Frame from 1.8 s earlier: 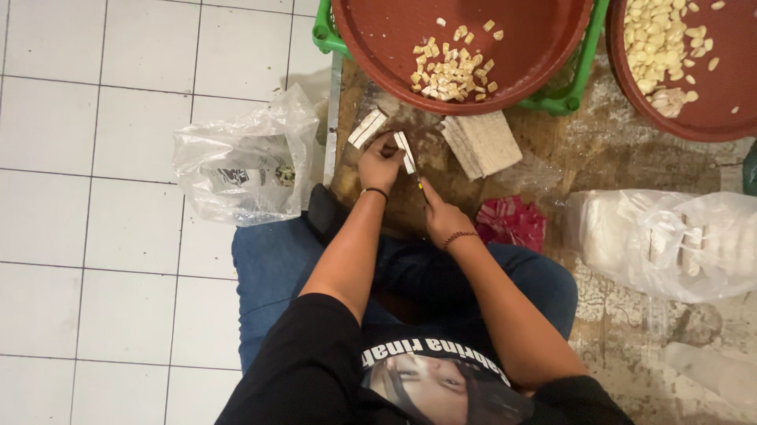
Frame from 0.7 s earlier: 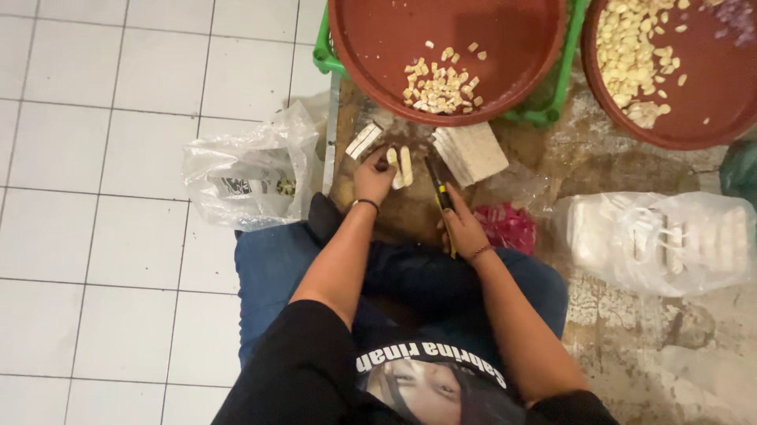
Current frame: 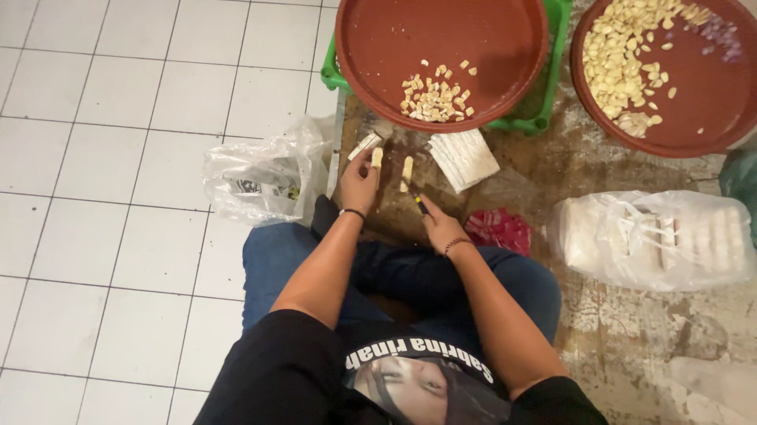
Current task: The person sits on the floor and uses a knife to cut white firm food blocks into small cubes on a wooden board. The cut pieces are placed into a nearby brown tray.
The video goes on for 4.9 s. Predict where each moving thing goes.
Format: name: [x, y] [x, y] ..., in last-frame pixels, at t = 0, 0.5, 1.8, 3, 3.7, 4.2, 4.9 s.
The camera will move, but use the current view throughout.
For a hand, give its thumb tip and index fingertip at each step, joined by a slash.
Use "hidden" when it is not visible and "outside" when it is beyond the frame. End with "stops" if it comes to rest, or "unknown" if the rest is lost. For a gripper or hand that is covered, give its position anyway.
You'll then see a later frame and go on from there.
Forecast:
pale tempeh strip: [376, 161] [388, 177] [394, 188] stops
left hand: [376, 165]/[372, 147] [392, 181]/[386, 166] [396, 192]/[394, 184] stops
right hand: [424, 216]/[422, 193] [421, 219]/[417, 192] [422, 230]/[414, 202] [424, 232]/[412, 204] [430, 235]/[420, 208] [423, 233]/[411, 205] [421, 231]/[410, 203]

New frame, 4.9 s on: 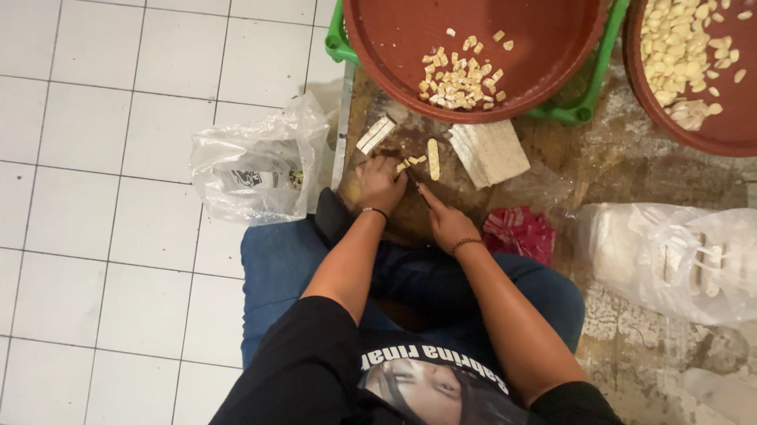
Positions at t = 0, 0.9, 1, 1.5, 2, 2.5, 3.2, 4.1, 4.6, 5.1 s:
right hand: [430, 213]/[420, 184] [431, 216]/[420, 184] [431, 215]/[420, 185] [432, 218]/[421, 187] [430, 218]/[420, 186] [440, 220]/[428, 190] [435, 217]/[423, 186] [432, 215]/[421, 187] [440, 220]/[429, 191] [443, 213]/[436, 183]

